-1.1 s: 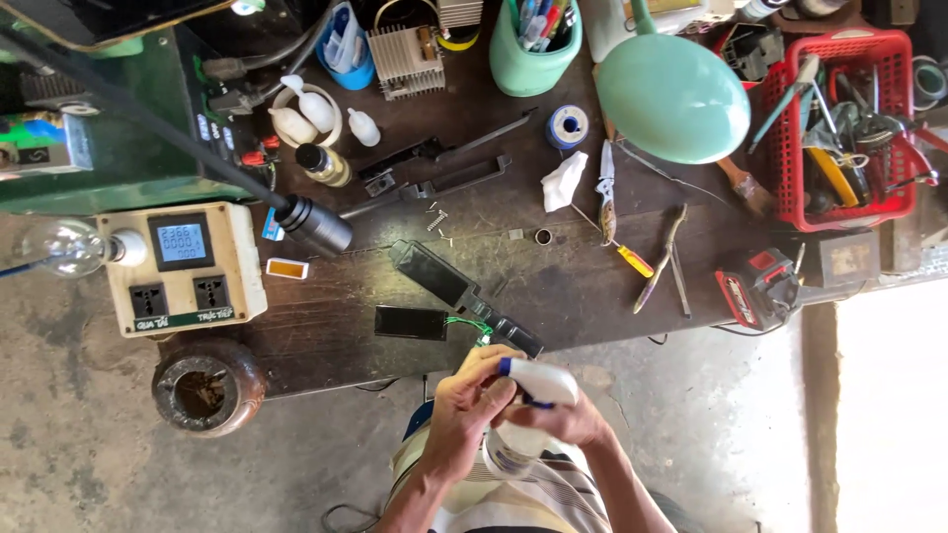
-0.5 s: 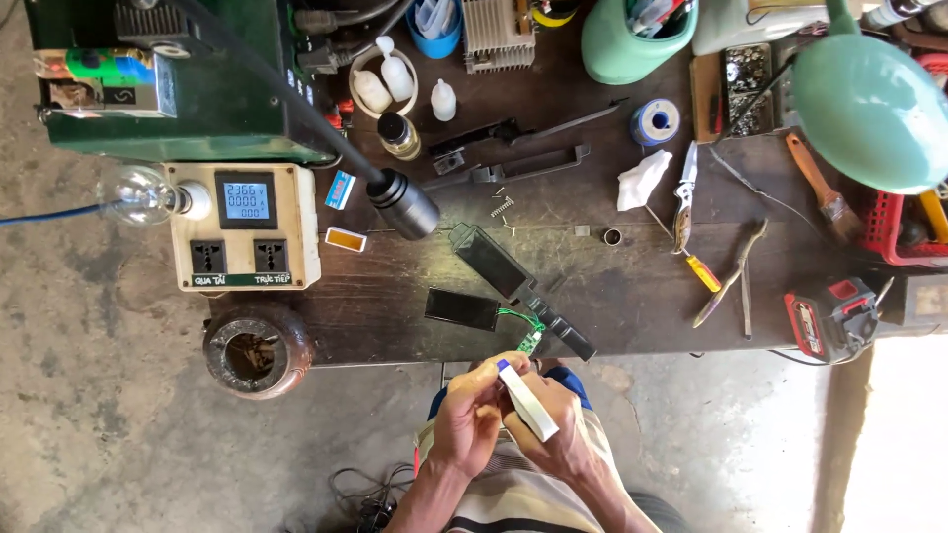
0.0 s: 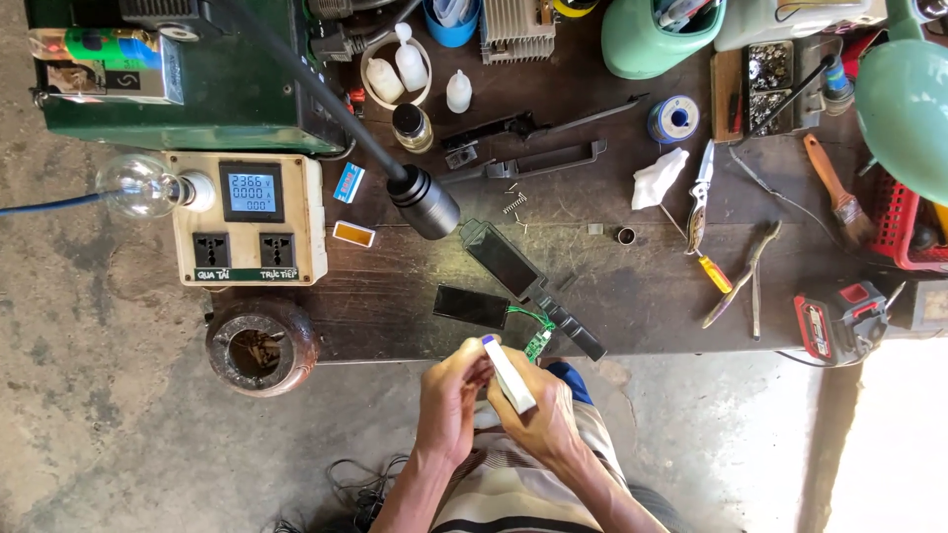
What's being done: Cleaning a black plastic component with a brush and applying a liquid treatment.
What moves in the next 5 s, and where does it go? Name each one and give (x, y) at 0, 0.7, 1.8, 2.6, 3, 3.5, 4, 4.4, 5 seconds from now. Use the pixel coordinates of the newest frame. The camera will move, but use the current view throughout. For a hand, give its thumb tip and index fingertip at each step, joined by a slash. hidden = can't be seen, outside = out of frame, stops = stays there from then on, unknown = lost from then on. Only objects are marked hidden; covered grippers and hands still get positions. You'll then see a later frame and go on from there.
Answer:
clear spray bottle with white and blue trigger head: (514, 388) (523, 380) (543, 357) (547, 353) (585, 448) (659, 466) (755, 449) (861, 285) (864, 242)
crumpled white tissue: (658, 179) (658, 179) (658, 179) (658, 179) (658, 179) (658, 179) (658, 179) (662, 218) (669, 280)
left hand: (483, 348)/(500, 344) (440, 373)/(461, 370) (437, 375)/(455, 375) (441, 380)/(460, 379) (553, 413)/(565, 403) (642, 445)/(652, 431) (768, 440)/(769, 419) (659, 249)/(661, 239) (657, 298)/(649, 299)
right hand: (500, 386)/(491, 353) (494, 356)/(497, 338) (515, 312)/(513, 300) (522, 313)/(526, 292) (551, 430)/(565, 381) (604, 454)/(618, 379) (695, 439)/(696, 378) (868, 257)/(901, 243) (882, 213)/(917, 201)

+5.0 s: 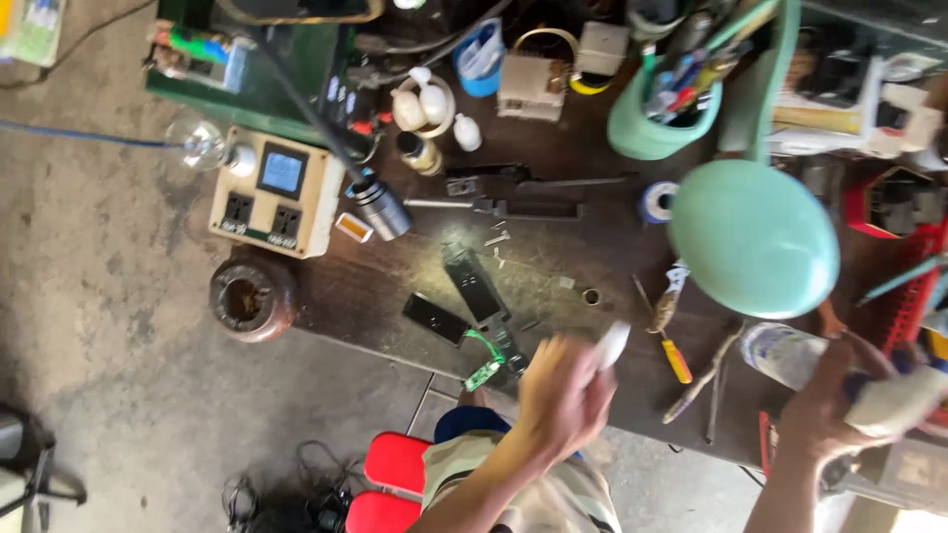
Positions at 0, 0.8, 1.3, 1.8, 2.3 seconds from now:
clear spray bottle with white and blue trigger head: (829, 373) (805, 366) stops
crumpled white tissue: (609, 348) (397, 333) (409, 320) (419, 311) (451, 321)
left hand: (596, 363)/(588, 361) (403, 341)/(403, 333) (414, 329)/(413, 321) (428, 340)/(433, 320) (435, 356)/(453, 325)
right hand: (850, 348)/(886, 345) (498, 427)/(512, 402) (460, 351)/(474, 322) (461, 352)/(476, 322) (466, 355)/(479, 324)

